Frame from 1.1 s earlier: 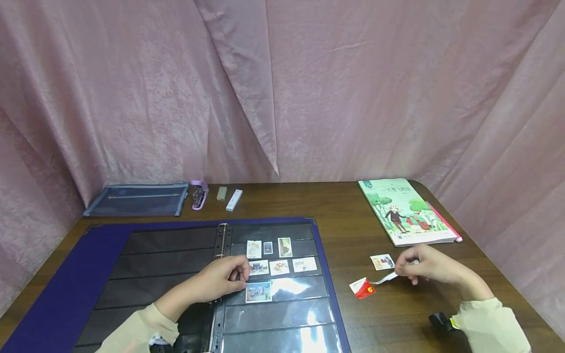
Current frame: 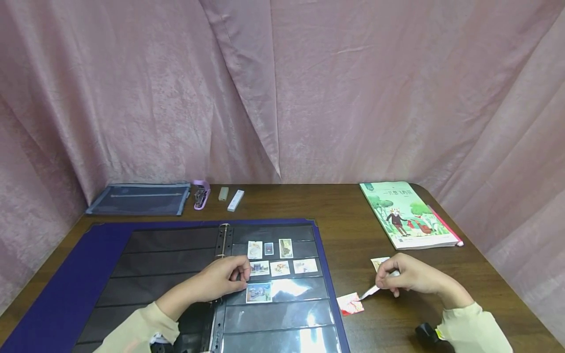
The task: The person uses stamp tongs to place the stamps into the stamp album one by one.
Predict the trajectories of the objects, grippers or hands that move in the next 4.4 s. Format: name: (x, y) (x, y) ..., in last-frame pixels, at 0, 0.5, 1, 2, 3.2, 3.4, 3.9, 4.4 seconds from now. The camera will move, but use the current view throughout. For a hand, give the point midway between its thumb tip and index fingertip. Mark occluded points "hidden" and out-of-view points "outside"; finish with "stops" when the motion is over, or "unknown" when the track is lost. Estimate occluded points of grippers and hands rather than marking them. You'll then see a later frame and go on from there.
white stamp tongs: (375, 288) (376, 287) (377, 278) (353, 260) (316, 257) (317, 257) (315, 261) (314, 266)
red flag stamp: (350, 304) (351, 303) (350, 293) (327, 275) (289, 270) (289, 269) (288, 274) (288, 282)
right hand: (378, 284) (378, 284) (379, 275) (357, 257) (317, 254) (317, 254) (316, 259) (316, 263)

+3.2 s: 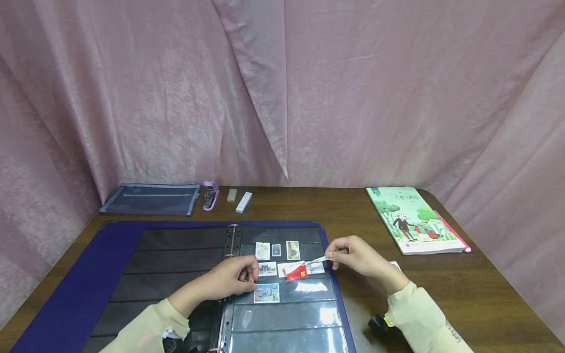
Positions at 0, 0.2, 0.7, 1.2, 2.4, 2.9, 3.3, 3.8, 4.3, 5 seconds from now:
white stamp tongs: (323, 259) (323, 259) (322, 262) (321, 268) (321, 268) (322, 268) (325, 265) (339, 266) (359, 266) (410, 266)
red flag stamp: (296, 271) (296, 270) (295, 275) (295, 283) (296, 287) stops
right hand: (324, 256) (324, 256) (323, 260) (323, 264) (321, 263) (323, 265) (327, 261) (341, 263) (365, 263) (411, 263)

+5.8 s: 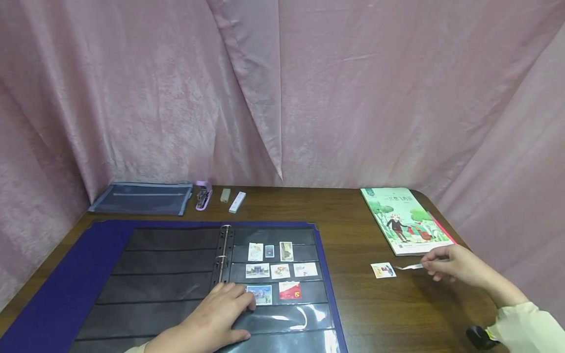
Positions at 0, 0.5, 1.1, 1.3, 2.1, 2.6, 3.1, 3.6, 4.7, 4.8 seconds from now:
white stamp tongs: (417, 266) (415, 268) (408, 267) (405, 269) (399, 271) (390, 270) (385, 268) (382, 262) (330, 272) (325, 274)
white stamp with yellow and purple illustration: (383, 270) (383, 270) (378, 272) (375, 273) (368, 274) (362, 275) (357, 274) (354, 266) (299, 284) (294, 286)
left hand: (249, 323) (247, 323) (247, 323) (247, 323) (248, 323) (247, 323) (247, 322) (247, 323) (248, 308) (248, 307)
right hand: (418, 263) (416, 264) (413, 264) (411, 266) (404, 269) (394, 268) (389, 267) (386, 260) (334, 270) (328, 272)

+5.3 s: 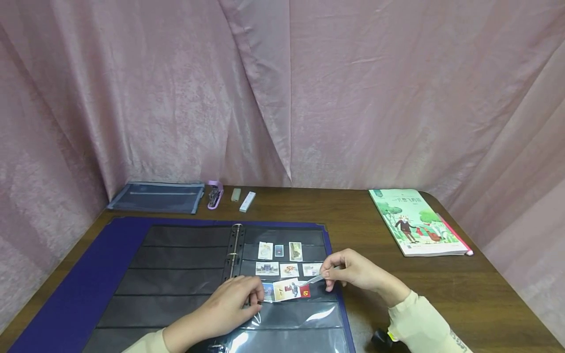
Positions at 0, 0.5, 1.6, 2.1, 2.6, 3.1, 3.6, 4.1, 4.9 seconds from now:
white stamp tongs: (318, 278) (308, 284) (306, 296) (305, 298) (311, 294) (321, 282) (334, 270) (358, 262) (403, 259)
white stamp with yellow and purple illustration: (287, 289) (278, 296) (275, 313) stops
right hand: (320, 276) (311, 281) (306, 291) (306, 295) (312, 288) (324, 279) (339, 272) (364, 265) (406, 265)

